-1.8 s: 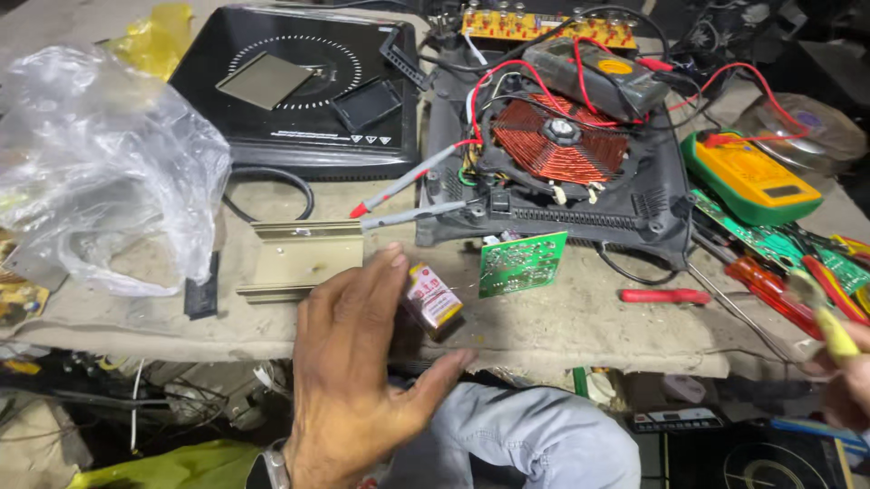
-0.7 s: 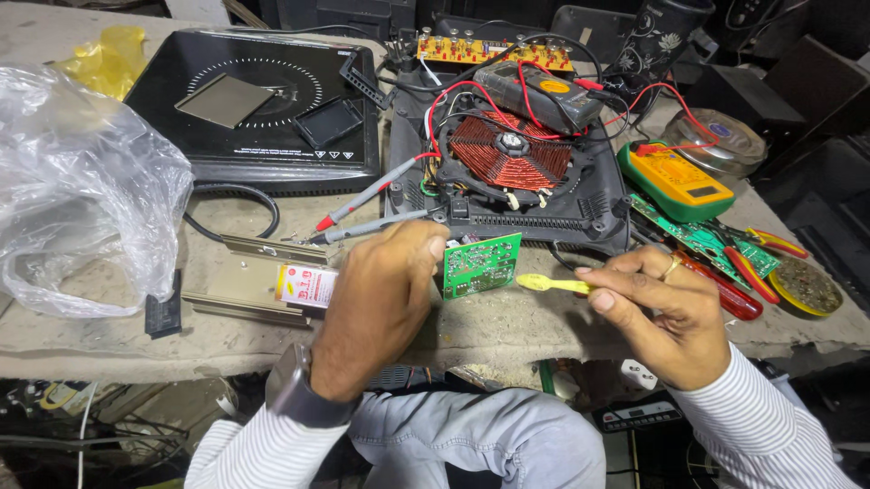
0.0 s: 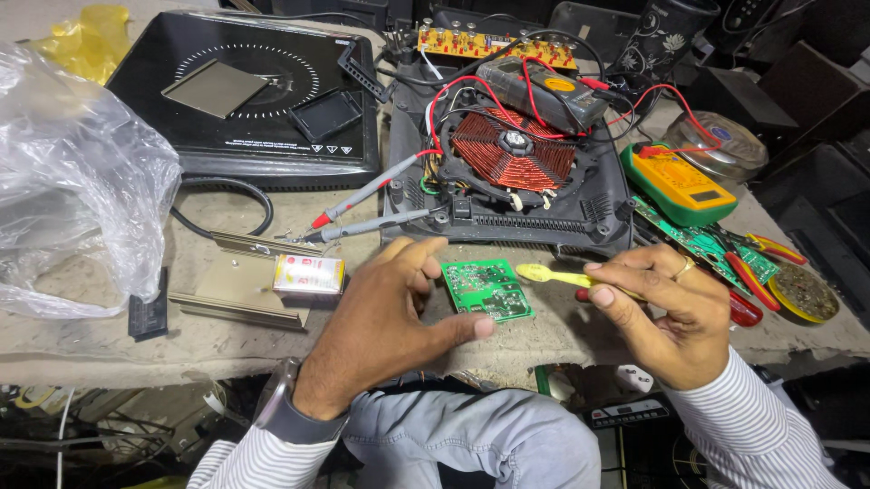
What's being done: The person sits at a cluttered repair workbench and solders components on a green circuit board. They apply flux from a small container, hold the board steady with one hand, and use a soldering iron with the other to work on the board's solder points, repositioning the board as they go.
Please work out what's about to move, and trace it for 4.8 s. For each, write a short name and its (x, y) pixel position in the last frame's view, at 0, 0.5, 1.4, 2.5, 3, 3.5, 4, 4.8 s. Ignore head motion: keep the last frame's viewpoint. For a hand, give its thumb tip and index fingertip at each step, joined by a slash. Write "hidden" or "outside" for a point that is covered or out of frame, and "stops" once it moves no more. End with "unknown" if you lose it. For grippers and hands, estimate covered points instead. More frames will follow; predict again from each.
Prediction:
small green circuit board: (487, 291) (492, 303) (495, 319) (502, 321) (492, 320) (505, 328) stops
yellow toothbrush: (578, 280) (577, 295) (524, 326) (520, 328) (503, 308) (525, 297) (505, 312) (569, 328)
left hand: (482, 325)/(446, 250) (472, 355)/(471, 267) (469, 370)/(459, 282) (473, 373)/(462, 284) (476, 372)/(465, 285) (476, 378)/(468, 293) (469, 380)/(465, 288) (468, 384)/(463, 289)
right hand: (597, 292)/(597, 266) (604, 312)/(597, 285) (564, 337)/(549, 307) (549, 356)/(526, 318) (559, 355)/(527, 306) (555, 314)/(533, 292) (552, 351)/(517, 314) (595, 354)/(575, 317)

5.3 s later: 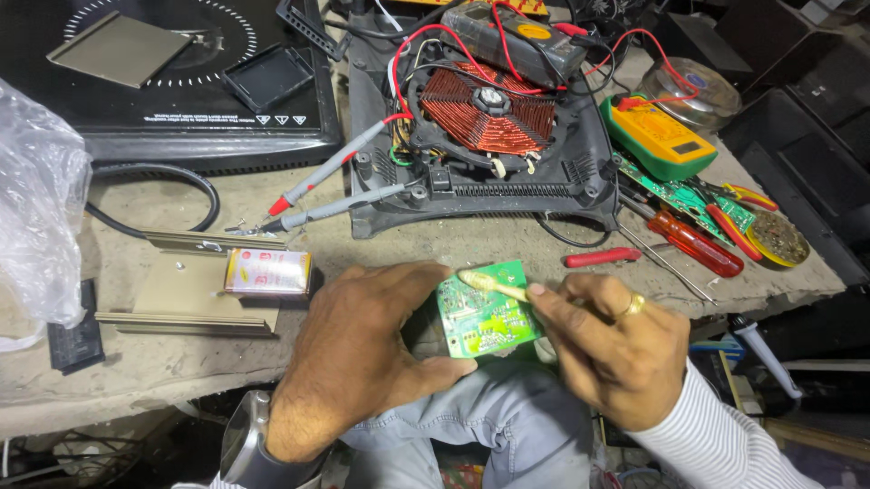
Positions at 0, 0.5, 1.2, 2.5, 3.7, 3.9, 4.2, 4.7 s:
small green circuit board: (489, 310) (487, 309) (483, 294) (480, 293) (488, 282) (483, 286) (478, 281) (461, 283)
yellow toothbrush: (518, 293) (545, 313) (521, 310) (551, 338) (505, 298) (503, 319) (494, 315) (499, 285)
left hand: (463, 369)/(447, 271) (465, 366)/(439, 269) (496, 339)/(455, 256) (491, 341)/(446, 262) (487, 331)/(450, 273) (487, 335)/(456, 264) (481, 326)/(450, 251) (477, 332)/(438, 254)
right hand: (558, 323)/(546, 291) (579, 330)/(576, 303) (566, 356)/(527, 307) (559, 377)/(517, 303) (517, 321)/(494, 296) (525, 345)/(493, 319) (506, 356)/(466, 299) (513, 338)/(481, 279)

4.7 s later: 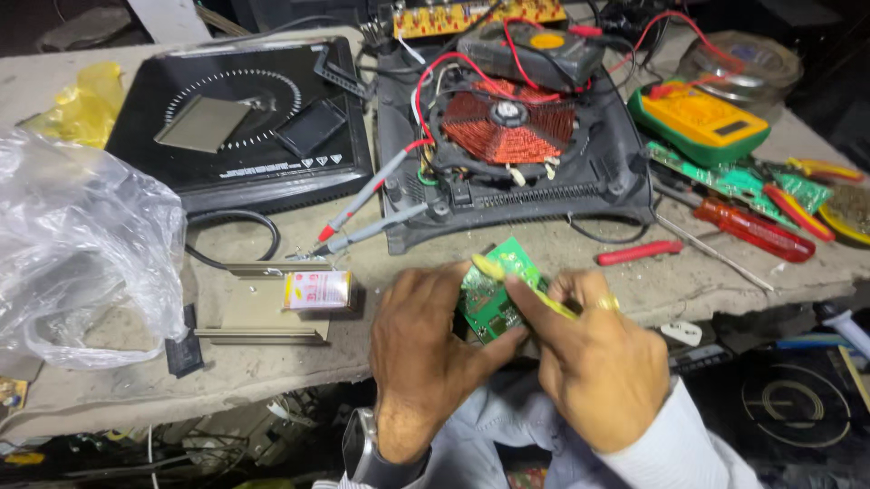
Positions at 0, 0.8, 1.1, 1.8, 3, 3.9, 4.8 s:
small green circuit board: (495, 289) (495, 285) (492, 286) (484, 280) (508, 271) (480, 285) (480, 285)
yellow toothbrush: (533, 289) (728, 244) (759, 296) (853, 454) (577, 283) (777, 133) (695, 204)
solder wire spool with white and yellow label: (317, 291) (317, 291) (317, 291) (317, 291) (317, 291) (317, 291) (369, 298)
left hand: (514, 336)/(469, 264) (453, 292)/(407, 226) (495, 346)/(437, 243) (453, 308)/(405, 261) (471, 285)/(452, 242) (415, 318)/(377, 265) (398, 333)/(302, 223)
right hand: (552, 340)/(513, 285) (741, 282)/(755, 234) outside (751, 371)/outside (521, 324)/(568, 252) (754, 165)/(757, 151) (708, 305)/(725, 284)

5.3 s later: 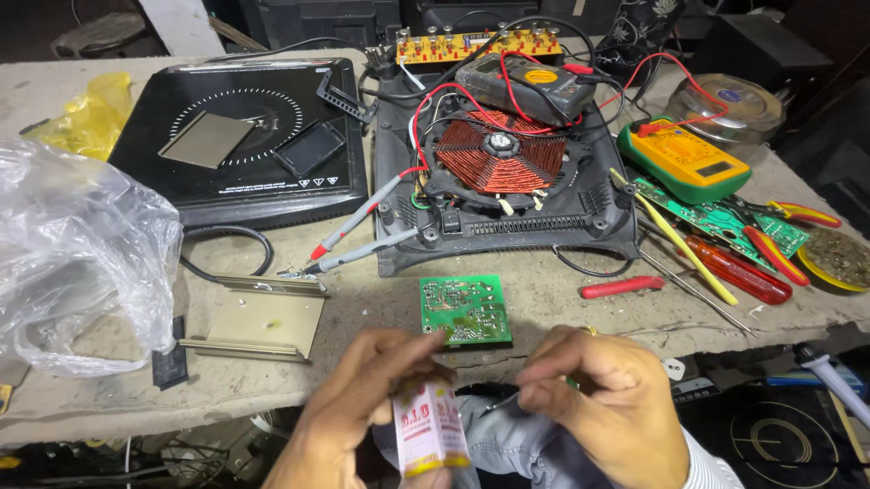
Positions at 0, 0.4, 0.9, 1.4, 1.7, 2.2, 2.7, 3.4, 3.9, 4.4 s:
small green circuit board: (465, 310) (465, 310) (468, 310) (482, 326) stops
solder wire spool with white and yellow label: (430, 425) (459, 452) (391, 344) (380, 367) (384, 388) (381, 389) (398, 386) (416, 382) (430, 374) (432, 370)
gray soldering iron: (833, 379) (833, 379) (855, 381) outside outside (692, 331) (682, 320) (683, 317) (691, 330) (692, 334)
left hand: (451, 461)/(440, 342) (525, 449)/(488, 429) (424, 333)/(421, 345) (419, 351)/(418, 353) (428, 359)/(427, 346) (428, 368)/(418, 350) (437, 370)/(429, 358) (445, 357)/(440, 356) (457, 351)/(449, 355) (458, 350)/(453, 350)
right hand: (527, 393)/(532, 382) (582, 413)/(585, 399) outside/(849, 389) outside outside (710, 331)/(702, 331) (694, 302)/(690, 318) (690, 303)/(694, 319) (704, 323)/(710, 334) (707, 333)/(710, 341)

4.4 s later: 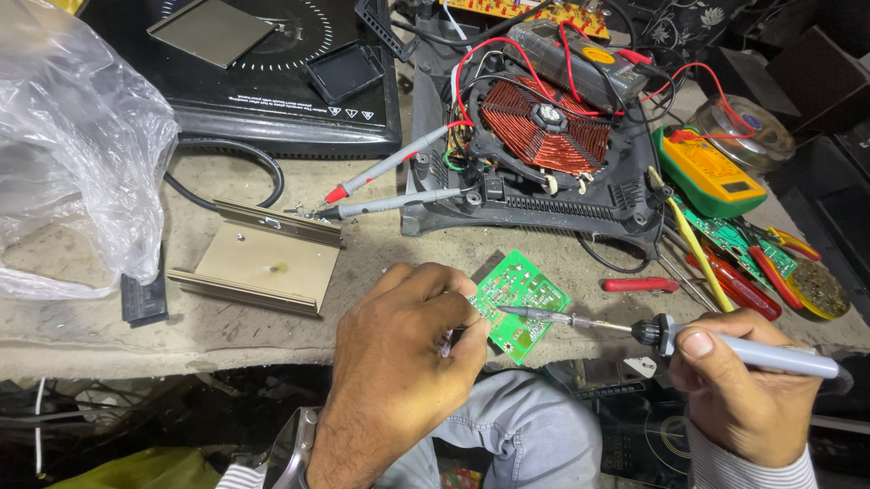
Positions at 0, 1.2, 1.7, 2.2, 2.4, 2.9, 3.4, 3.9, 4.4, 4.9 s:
solder wire spool with white and yellow label: (446, 344) (431, 329) (441, 336) (430, 328) (426, 325) (415, 317) (408, 320) (441, 348) (453, 348) (463, 350)
gray soldering iron: (693, 341) (693, 346) (697, 350) (697, 337) (697, 337) (693, 338) (724, 331) (708, 336) (701, 330) (693, 333)
left hand: (478, 326)/(470, 326) (461, 315)/(447, 307) (473, 326)/(461, 321) (476, 322)/(467, 319) (481, 322)/(469, 316) (449, 299)/(430, 302) (439, 309)/(428, 304) (468, 338)/(462, 327) (475, 337)/(467, 326) (484, 336)/(476, 324)
right hand: (697, 341)/(696, 348) (701, 350)/(697, 349) (705, 349)/(700, 348) (705, 339)/(703, 335) (703, 338)/(698, 337) (698, 336)/(696, 330) (746, 334)/(734, 332) (731, 333)/(720, 345) (717, 324)/(708, 338) (709, 329)/(701, 342)

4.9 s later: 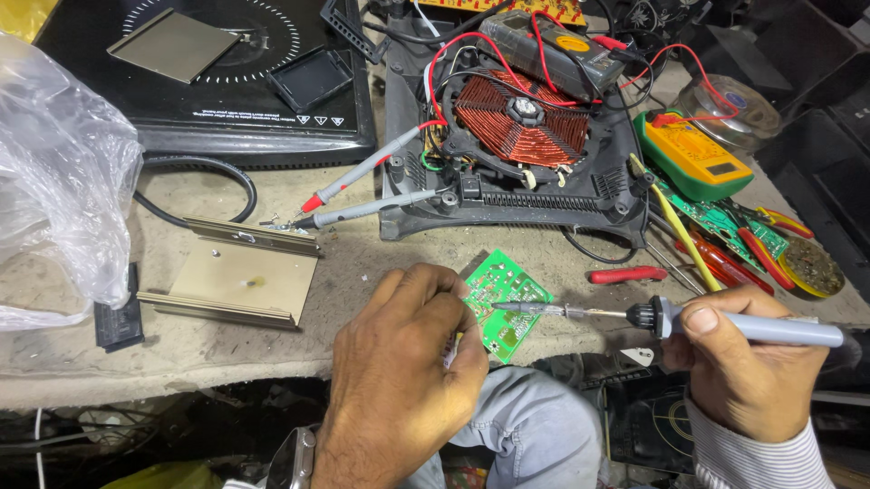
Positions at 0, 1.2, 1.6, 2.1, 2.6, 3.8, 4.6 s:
solder wire spool with white and yellow label: (450, 352) hidden hidden hidden (442, 334) stops
gray soldering iron: (685, 319) (706, 300) (686, 288) (681, 271) (676, 255) (660, 258) (657, 257)
left hand: (470, 336)/(462, 325) (471, 330)/(463, 315) (473, 326)/(465, 313) (472, 326)/(466, 311) (462, 318)/(453, 315) stops
right hand: (702, 314)/(695, 327) (731, 284)/(719, 309) (702, 271)/(699, 287) (690, 255)/(690, 271) (686, 240)/(686, 248) (668, 231)/(671, 257) (662, 231)/(673, 262)

